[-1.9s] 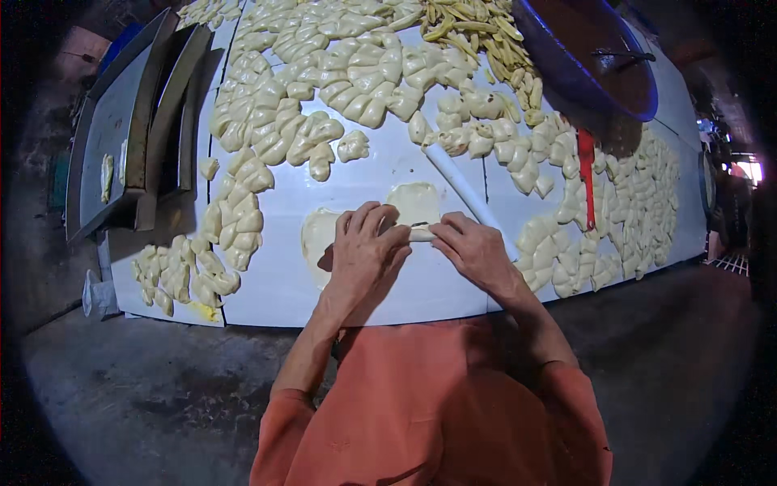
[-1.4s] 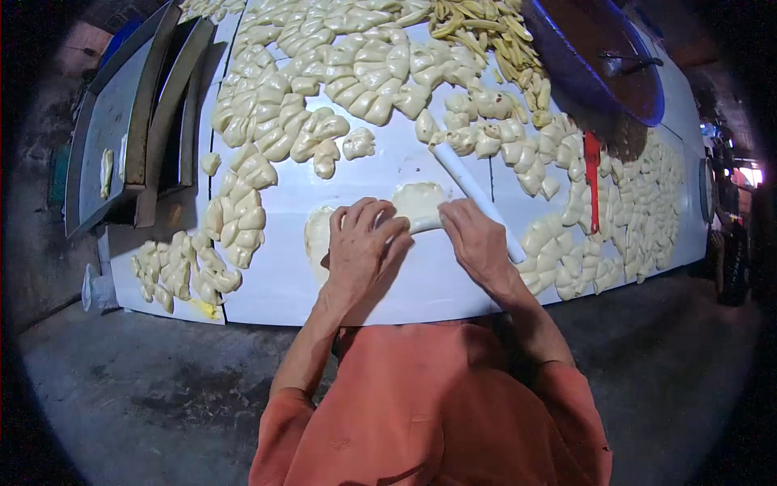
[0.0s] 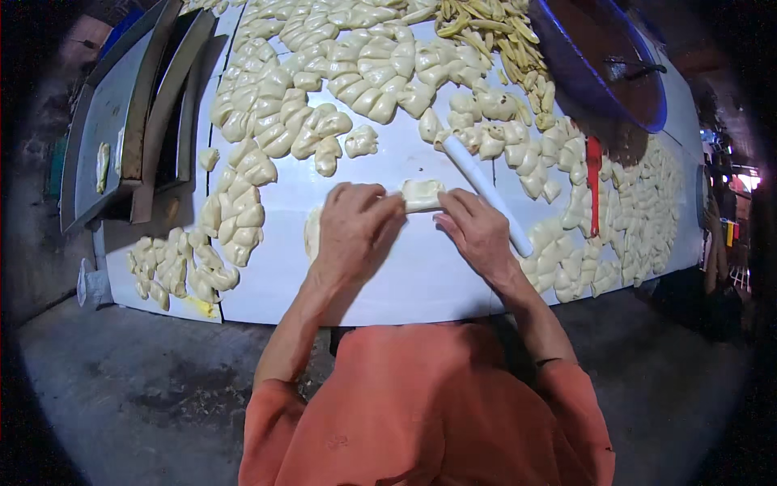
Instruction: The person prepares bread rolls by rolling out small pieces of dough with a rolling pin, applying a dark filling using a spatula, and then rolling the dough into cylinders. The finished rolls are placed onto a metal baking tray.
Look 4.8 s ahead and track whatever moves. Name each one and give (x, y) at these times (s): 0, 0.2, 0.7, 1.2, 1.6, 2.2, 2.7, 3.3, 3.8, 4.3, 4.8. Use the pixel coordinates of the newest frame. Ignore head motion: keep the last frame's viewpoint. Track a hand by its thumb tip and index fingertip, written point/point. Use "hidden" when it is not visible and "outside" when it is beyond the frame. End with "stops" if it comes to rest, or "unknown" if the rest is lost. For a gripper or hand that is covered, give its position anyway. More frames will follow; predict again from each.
filled dough roll: (421, 198) (421, 193) (423, 189) (422, 179) (449, 252) stops
filled dough roll: (313, 234) (313, 234) (313, 234) (313, 234) (313, 234) (313, 234) (313, 234) (313, 234) (313, 234) (313, 234) (334, 249)
banana slice: hidden hidden hidden hidden hidden hidden hidden hidden hidden (363, 254) (348, 263)
left hand: (400, 215)/(401, 206) (403, 211)/(402, 197) (402, 202)/(408, 181) (400, 188)/(400, 177) (416, 268)/(424, 242) (354, 268)/(345, 249) (344, 269)/(337, 251) (328, 285)/(319, 269) (288, 278)/(281, 263) (310, 293)/(305, 278) (339, 292)/(336, 281)
right hand: (441, 216)/(441, 197) (444, 204)/(445, 181) (438, 203)/(438, 177) (433, 189)/(434, 176) (459, 260)/(459, 242) (514, 114)/(520, 112) (513, 106)/(516, 103) (519, 100)/(521, 101) (554, 126)/(555, 117) (373, 260)/(375, 251) (369, 283)/(368, 269)

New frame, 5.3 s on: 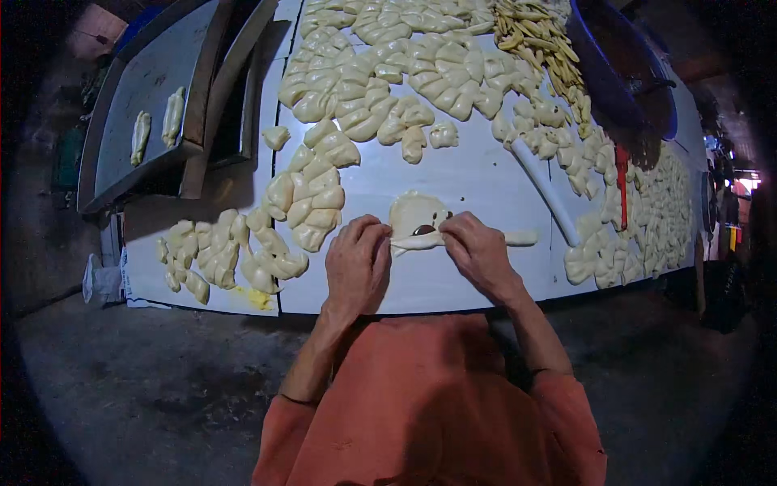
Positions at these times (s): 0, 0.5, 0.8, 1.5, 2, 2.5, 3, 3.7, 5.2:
filled dough roll: (419, 226) (420, 225) (419, 218) (422, 216) (420, 211) (420, 208) (419, 205) (416, 193) (512, 229)
left hand: (387, 245)/(387, 237) (406, 253)/(404, 237) (405, 251)/(403, 234) (403, 238)/(404, 222) (408, 226)/(402, 216) (398, 225)/(400, 205) (397, 219)/(397, 197) (393, 203)/(395, 181) (497, 244)/(499, 223)
right hand: (448, 239)/(447, 231) (437, 249)/(440, 237) (447, 235)/(446, 222) (443, 237)/(439, 220) (439, 222)/(443, 215) (447, 223)/(445, 206) (445, 217)/(441, 195) (440, 200)/(434, 178) (527, 248)/(530, 222)

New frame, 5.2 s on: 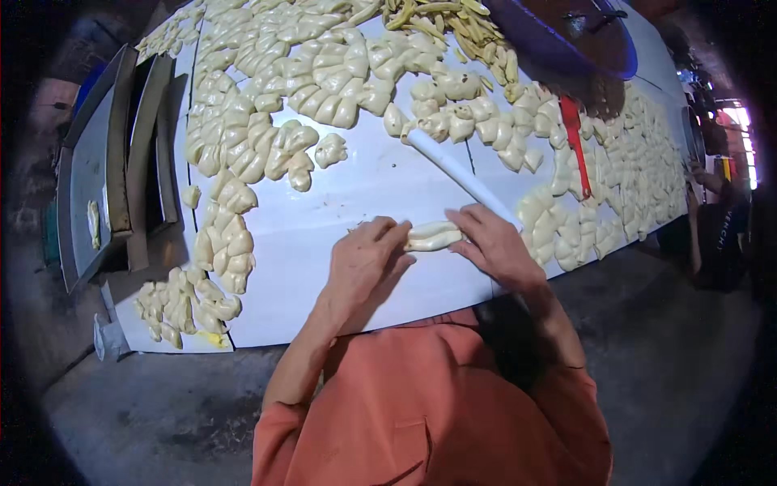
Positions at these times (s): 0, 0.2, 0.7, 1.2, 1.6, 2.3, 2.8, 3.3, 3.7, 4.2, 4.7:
filled dough roll: (435, 242) (429, 243) (249, 239) (83, 240) (102, 228) (85, 249) stops
filled dough roll: (431, 231) (429, 233) (253, 226) (83, 238) (101, 229) (82, 249) stops
piece of dough: (330, 151) (330, 151) (330, 151) (330, 151) (330, 151) (330, 151) (330, 151) (330, 151) (330, 151) (328, 154) (316, 263)
left hand: (410, 254)/(407, 231) (402, 251)/(399, 242) (225, 275)/(217, 253) (82, 263)/(81, 259) (100, 250)/(95, 250) (94, 311)/(86, 304) (137, 312)/(127, 301) (165, 299)/(156, 282) (206, 298)/(197, 280) (240, 284)/(234, 262) (257, 289)/(253, 267)
right hand: (453, 249)/(451, 218) (454, 244)/(448, 224) (281, 217)/(263, 199) (88, 210)/(78, 211) (95, 216)/(96, 204) (201, 336)/(193, 326) (271, 354)/(265, 337) (316, 297)/(332, 244) (336, 295)/(346, 247) (342, 162)/(360, 140) (331, 253)/(336, 237)

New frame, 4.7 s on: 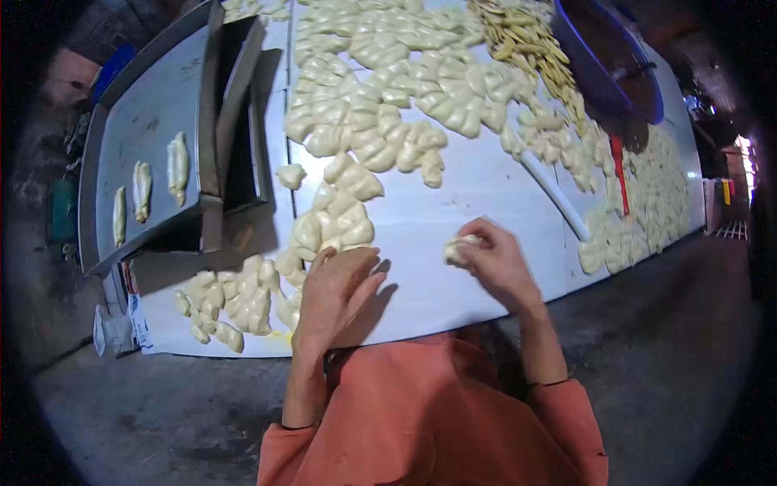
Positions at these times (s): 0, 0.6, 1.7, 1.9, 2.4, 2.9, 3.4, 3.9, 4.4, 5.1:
white rolling pin: (556, 194) (556, 194) (453, 249) (447, 219) (452, 241) (462, 282) (441, 246) (422, 207) (513, 179) (513, 179)
left hand: (382, 278)/(373, 255) (450, 308)/(443, 257) (431, 256)/(410, 222) (417, 198)/(400, 163) (436, 226)/(429, 181) (449, 300)/(436, 260) (413, 242)/(393, 210) (385, 188)/(370, 156) (456, 240)/(438, 196) (417, 241)/(395, 207)
right hand: (459, 246)/(460, 231) (481, 266)/(489, 230) (468, 238)/(469, 203) (459, 182)/(466, 148) (470, 243)/(472, 214) (483, 287)/(479, 259) (450, 214)/(449, 179) (451, 213)/(446, 179) (465, 228)/(470, 185) (434, 202)/(432, 184)

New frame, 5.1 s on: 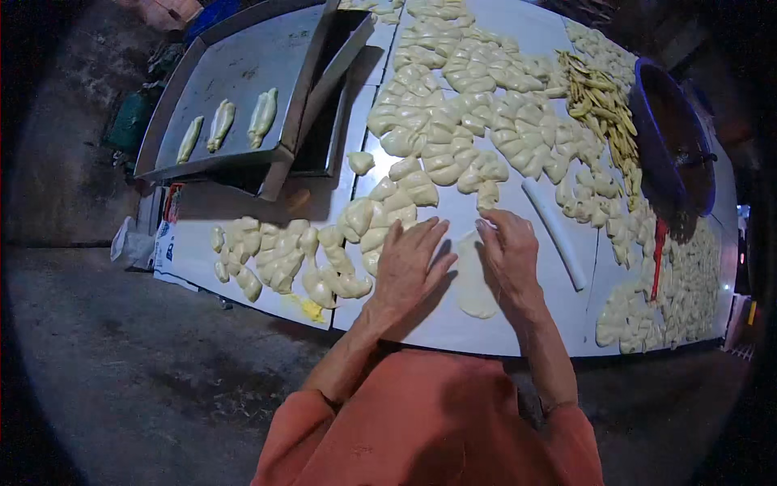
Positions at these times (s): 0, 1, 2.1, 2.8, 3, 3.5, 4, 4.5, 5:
piece of dough: hidden (532, 284) (543, 287) stops
white rolling pin: (556, 233) (556, 233) (560, 218) (551, 283) (551, 255) (554, 278) (546, 321) (547, 269) (587, 230)
left hand: (451, 259)/(441, 222) (433, 269)/(429, 247) (536, 339)/(535, 297) (527, 277)/(517, 244) (531, 220)/(521, 186) (547, 255)/(542, 211) (529, 330)/(525, 292) (530, 238)/(523, 205) (522, 237)/(524, 211)
right hand: (477, 229)/(480, 213) (535, 272)/(531, 268) (563, 252)/(574, 229) (561, 276)/(568, 248) (569, 222)/(580, 195) (563, 286)/(569, 257) (548, 332)/(557, 307) (558, 245)/(569, 217) (586, 254)/(594, 230)

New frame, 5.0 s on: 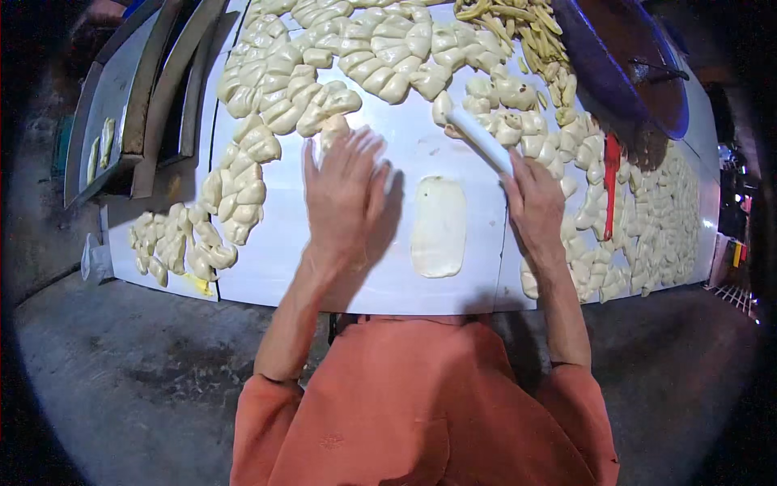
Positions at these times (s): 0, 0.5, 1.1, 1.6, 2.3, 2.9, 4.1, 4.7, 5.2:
red spatula: (611, 183) (611, 183) (611, 183) (611, 183) (611, 183) (611, 183) (611, 183) (631, 169) (617, 68)
left hand: (387, 173)/(382, 141) (435, 234)/(417, 179) (425, 234)/(410, 184) (426, 233)/(410, 184) (414, 203)/(414, 198) (414, 199)/(414, 195) (248, 303)/(252, 295) (238, 301)/(249, 291) (237, 294)/(250, 282)
right hand: (499, 184)/(506, 153) (440, 223)/(446, 176) (431, 207)/(426, 194) (453, 182)/(450, 182) (443, 201)/(445, 193) (442, 201)/(443, 191) (554, 193)/(552, 182) (640, 201)/(639, 196) (629, 74)/(635, 80)

